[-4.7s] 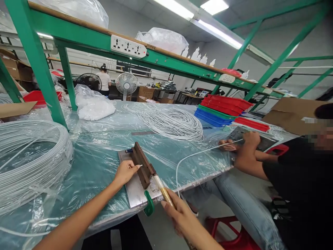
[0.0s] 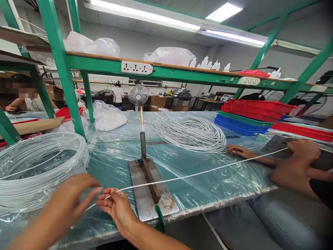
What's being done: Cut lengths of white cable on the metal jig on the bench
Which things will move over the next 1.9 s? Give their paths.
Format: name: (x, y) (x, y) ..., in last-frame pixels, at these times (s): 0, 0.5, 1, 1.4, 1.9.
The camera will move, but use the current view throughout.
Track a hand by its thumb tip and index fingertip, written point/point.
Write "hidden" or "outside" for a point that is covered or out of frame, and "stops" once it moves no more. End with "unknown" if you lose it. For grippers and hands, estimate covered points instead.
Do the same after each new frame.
cutter lever with wooden handle: (143, 131) (143, 131) (142, 129) (148, 129) (170, 175)
white cable strand: (119, 190) (150, 181) (152, 179) (150, 179) (149, 178)
left hand: (100, 193)/(99, 191) (151, 179)/(150, 187) (150, 179)/(151, 185) (148, 179)/(148, 185) (147, 178)/(145, 183)
right hand: (110, 185)/(106, 193) (112, 240)/(111, 248) (142, 112)/(140, 116) (158, 103)/(147, 115) (175, 186)/(169, 166)

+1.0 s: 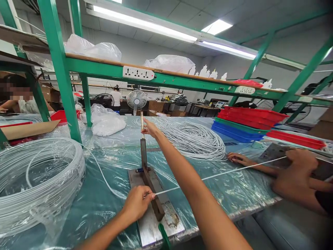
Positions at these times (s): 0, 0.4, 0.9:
cutter lever with wooden handle: (143, 136) (149, 137) (177, 193)
left hand: (153, 194)/(154, 201) (150, 193)/(150, 200) (149, 192)/(147, 199)
right hand: (143, 118)/(141, 122) (161, 111)/(149, 122) (186, 209)/(175, 181)

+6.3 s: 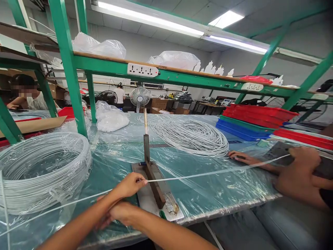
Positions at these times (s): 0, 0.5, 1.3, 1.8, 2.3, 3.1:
cutter lever with wooden handle: (146, 134) (146, 133) (174, 155) (179, 189) (162, 159) (147, 132)
white cable strand: (148, 181) (150, 183) (155, 182) (155, 181) (153, 175) (138, 163)
left hand: (148, 182)/(148, 185) (147, 183)/(150, 185) (154, 181)/(146, 184) (153, 180)/(146, 183) (153, 175)/(144, 180) (141, 163)/(138, 174)
right hand: (92, 203)/(94, 219) (146, 115)/(145, 115) (179, 144)/(176, 146) (181, 202)/(175, 197) unknown

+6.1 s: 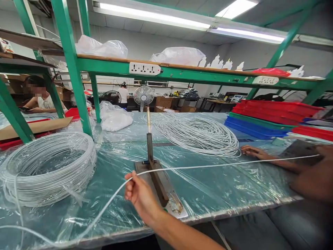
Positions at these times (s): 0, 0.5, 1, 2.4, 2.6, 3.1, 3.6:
cutter lever with wooden handle: (149, 133) (149, 133) (149, 133) (182, 183) (180, 185) (186, 189) (183, 195)
white cable strand: (134, 176) (148, 174) (155, 175) (157, 178) (157, 177) (158, 177) (158, 171)
right hand: (131, 169)/(126, 177) (102, 182)/(99, 188) (140, 141)/(139, 147) (193, 197)/(183, 174) (184, 204)/(179, 198) (187, 204)/(180, 193) (186, 219)/(181, 195)

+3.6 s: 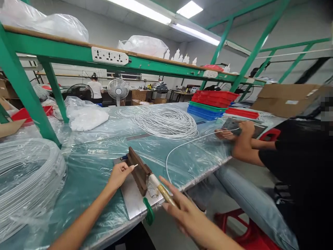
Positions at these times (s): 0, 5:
cutter lever with wooden handle: (157, 184) (123, 128)
white cable strand: (134, 166) (134, 173)
left hand: (134, 166)/(126, 173) (132, 174)/(129, 184)
right hand: (161, 206)/(156, 184) outside

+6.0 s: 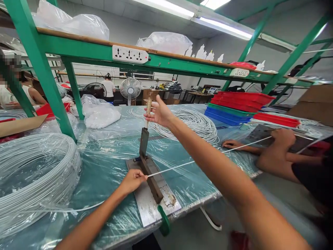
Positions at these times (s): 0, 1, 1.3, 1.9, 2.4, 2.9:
cutter lever with wooden handle: (146, 128) (178, 188) (178, 189) (177, 186) (177, 164) (144, 126)
white cable strand: (148, 176) (150, 176) (151, 177) (151, 176) (148, 180) (148, 195)
left hand: (149, 176)/(144, 182) (151, 175)/(142, 179) (150, 175)/(142, 179) (153, 176)/(142, 180) (151, 181)/(149, 185) (149, 196)/(150, 195)
right hand: (157, 95)/(146, 105) (181, 205)/(180, 206) (186, 208)/(177, 202) (183, 217)/(174, 200) (186, 167)/(170, 156) (148, 100)/(140, 112)

